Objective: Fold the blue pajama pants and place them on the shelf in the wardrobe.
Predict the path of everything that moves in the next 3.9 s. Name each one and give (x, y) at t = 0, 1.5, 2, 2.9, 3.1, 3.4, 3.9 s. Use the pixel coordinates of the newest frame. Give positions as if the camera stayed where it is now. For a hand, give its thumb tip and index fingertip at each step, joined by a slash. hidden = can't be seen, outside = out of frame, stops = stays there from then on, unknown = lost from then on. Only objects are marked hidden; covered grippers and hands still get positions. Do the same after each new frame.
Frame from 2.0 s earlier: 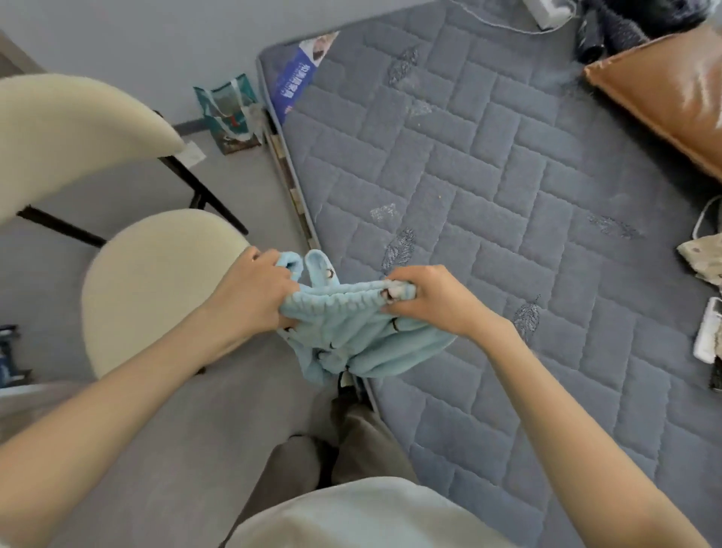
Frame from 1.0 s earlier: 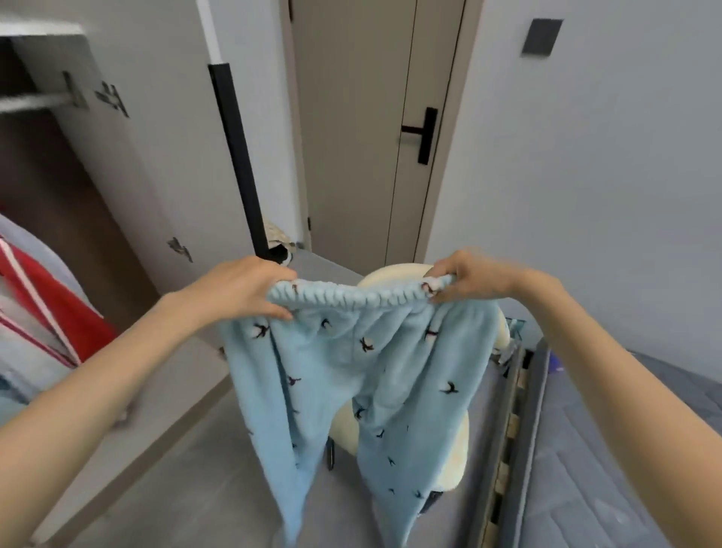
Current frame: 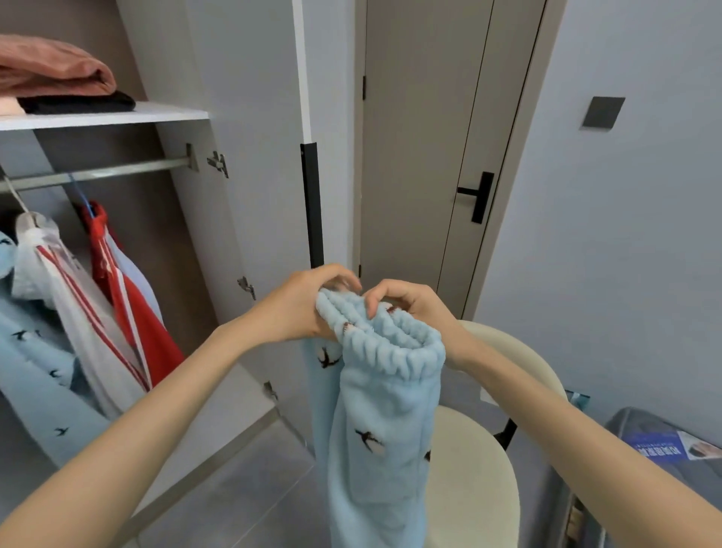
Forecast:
light blue pajama pants: (378, 435) (313, 377) (382, 313) (541, 415) (552, 450) (516, 468) (467, 466)
left hand: (355, 335)/(360, 293) (293, 272)/(282, 251) (372, 220)/(359, 202) (662, 419)/(626, 390) (689, 478)/(648, 444) (626, 517)/(593, 490) (496, 493)/(480, 489)
right hand: (369, 329)/(368, 315) (367, 253)/(356, 245) (422, 213)/(413, 203) (671, 382)/(660, 377) (700, 433)/(685, 425) (652, 470)/(629, 461) (528, 454)/(510, 448)

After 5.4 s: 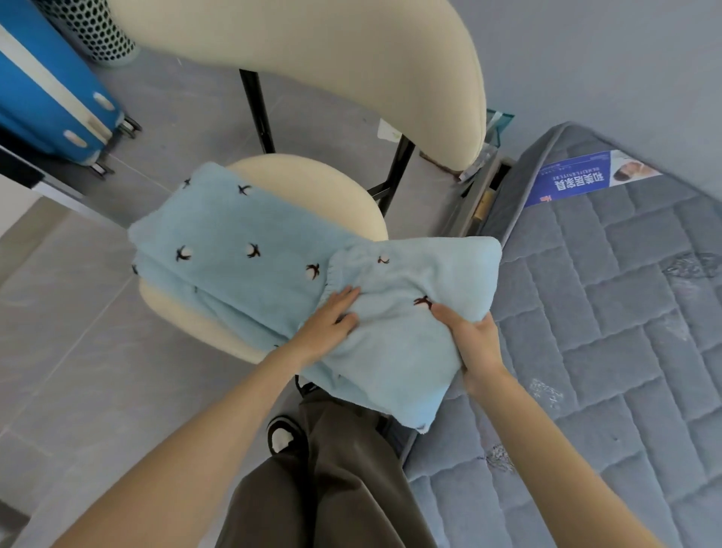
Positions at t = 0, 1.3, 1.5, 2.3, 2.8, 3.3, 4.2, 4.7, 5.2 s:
light blue pajama pants: (327, 288) (246, 257) (247, 266) (278, 277) (314, 286) (225, 282) (238, 282) (177, 305) hidden
left hand: (358, 314)/(360, 287) (228, 280)/(241, 286) (213, 290)/(239, 296) (286, 286)/(286, 263) (294, 292)/(305, 286) (186, 256)/(168, 224) (208, 257)/(189, 238) (109, 300)/(122, 284) unknown
right hand: (430, 303)/(448, 290) (283, 222)/(318, 233) (298, 234)/(318, 236) (341, 297)/(357, 310) (349, 239)/(373, 236) (244, 273)/(239, 240) (255, 277)/(291, 236) (191, 259)/(228, 208) unknown

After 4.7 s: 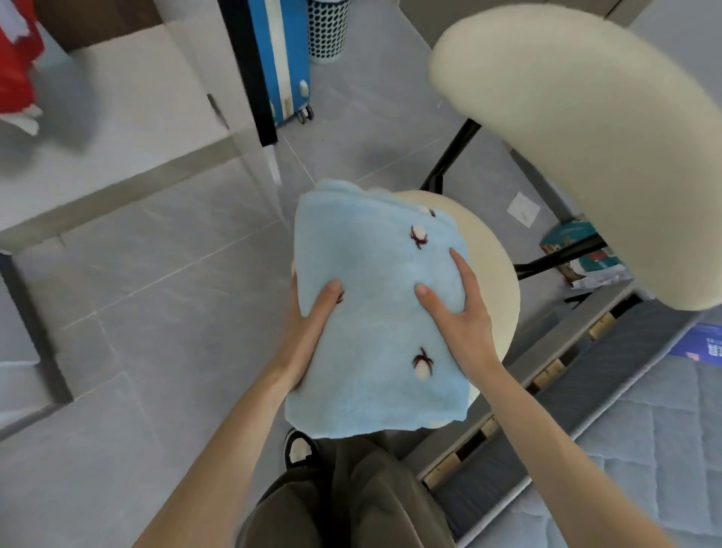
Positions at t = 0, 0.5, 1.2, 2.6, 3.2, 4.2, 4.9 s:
light blue pajama pants: (378, 311) outside hidden hidden hidden hidden hidden

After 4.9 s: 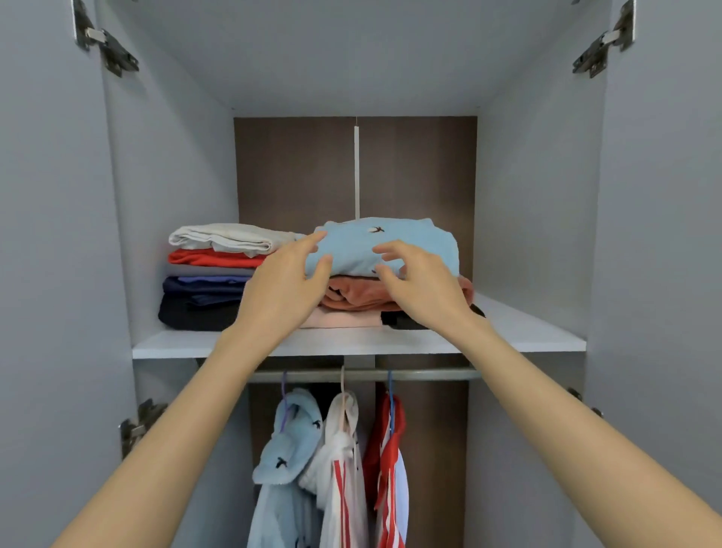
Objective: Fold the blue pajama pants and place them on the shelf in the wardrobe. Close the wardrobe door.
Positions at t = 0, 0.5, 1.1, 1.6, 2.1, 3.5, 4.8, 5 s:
plain white wardrobe door: (56, 294) (56, 294) (56, 294) outside outside (238, 396) (87, 540) (87, 540)
left hand: (326, 251)/(324, 221) (213, 475)/(211, 407) unknown
right hand: (380, 262)/(373, 246) (359, 407)/(341, 373) outside outside outside (356, 343)/(351, 323) outside outside

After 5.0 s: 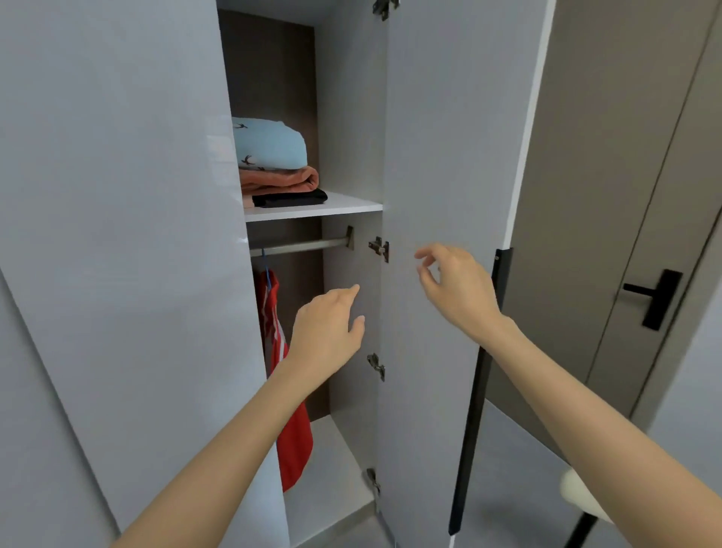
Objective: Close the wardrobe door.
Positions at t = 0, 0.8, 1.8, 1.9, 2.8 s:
white wardrobe door with black handle: (446, 226) (505, 247) (379, 248) (364, 243) (320, 217)
left hand: (364, 312)/(357, 278) (509, 322)/(477, 284) (315, 322)/(298, 317) (302, 317)/(286, 313) (266, 289)/(258, 297)
right hand: (425, 264)/(418, 255) (510, 268)/(505, 264) (306, 269)/(321, 272) (291, 266)/(306, 269) (255, 245)/(264, 249)

